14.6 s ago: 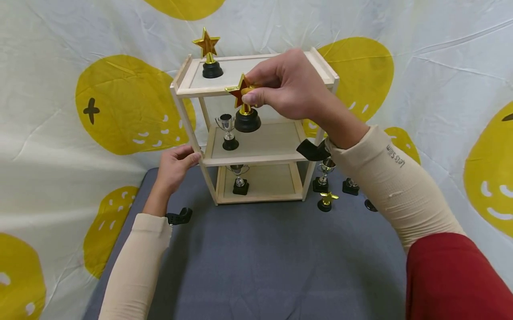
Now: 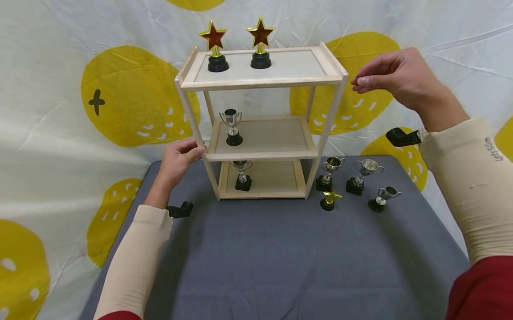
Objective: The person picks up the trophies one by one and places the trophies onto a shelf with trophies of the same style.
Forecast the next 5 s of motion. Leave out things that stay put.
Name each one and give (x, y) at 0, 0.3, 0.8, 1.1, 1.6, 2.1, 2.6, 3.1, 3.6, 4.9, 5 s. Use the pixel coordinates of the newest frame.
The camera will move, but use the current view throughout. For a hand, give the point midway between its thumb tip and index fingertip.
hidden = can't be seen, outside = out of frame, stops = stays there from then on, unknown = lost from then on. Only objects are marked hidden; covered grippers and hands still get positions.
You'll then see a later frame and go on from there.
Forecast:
right hand: (364, 82) (361, 92) (361, 98) (362, 103) (359, 111) (359, 119) (358, 126) (356, 135) (354, 142) (351, 159) (351, 161)

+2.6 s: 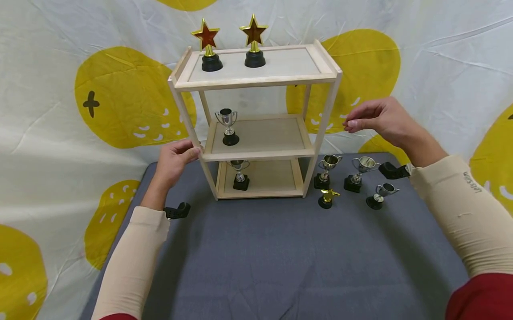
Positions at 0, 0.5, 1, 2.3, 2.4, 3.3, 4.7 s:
right hand: (353, 124) (352, 132) (350, 140) (347, 157) (347, 159) (342, 177) (335, 193)

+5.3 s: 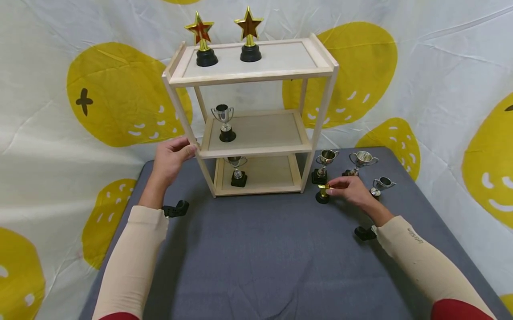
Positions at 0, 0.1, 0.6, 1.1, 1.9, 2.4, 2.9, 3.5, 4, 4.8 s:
right hand: (333, 189) (333, 189) (335, 187) (336, 186) (338, 186) (338, 186) (339, 185) (339, 181) (339, 180) (337, 175)

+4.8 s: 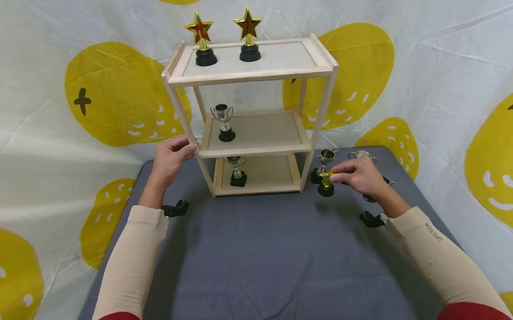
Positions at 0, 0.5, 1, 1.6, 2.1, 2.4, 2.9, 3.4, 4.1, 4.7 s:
gold star trophy with black base: (326, 183) (325, 181) (324, 180) (324, 176) (323, 174) (324, 172) (323, 169) (323, 166) (322, 162) (322, 156)
right hand: (336, 175) (335, 173) (334, 171) (334, 167) (333, 166) (333, 164) (333, 160) (333, 158) (332, 153) (332, 146)

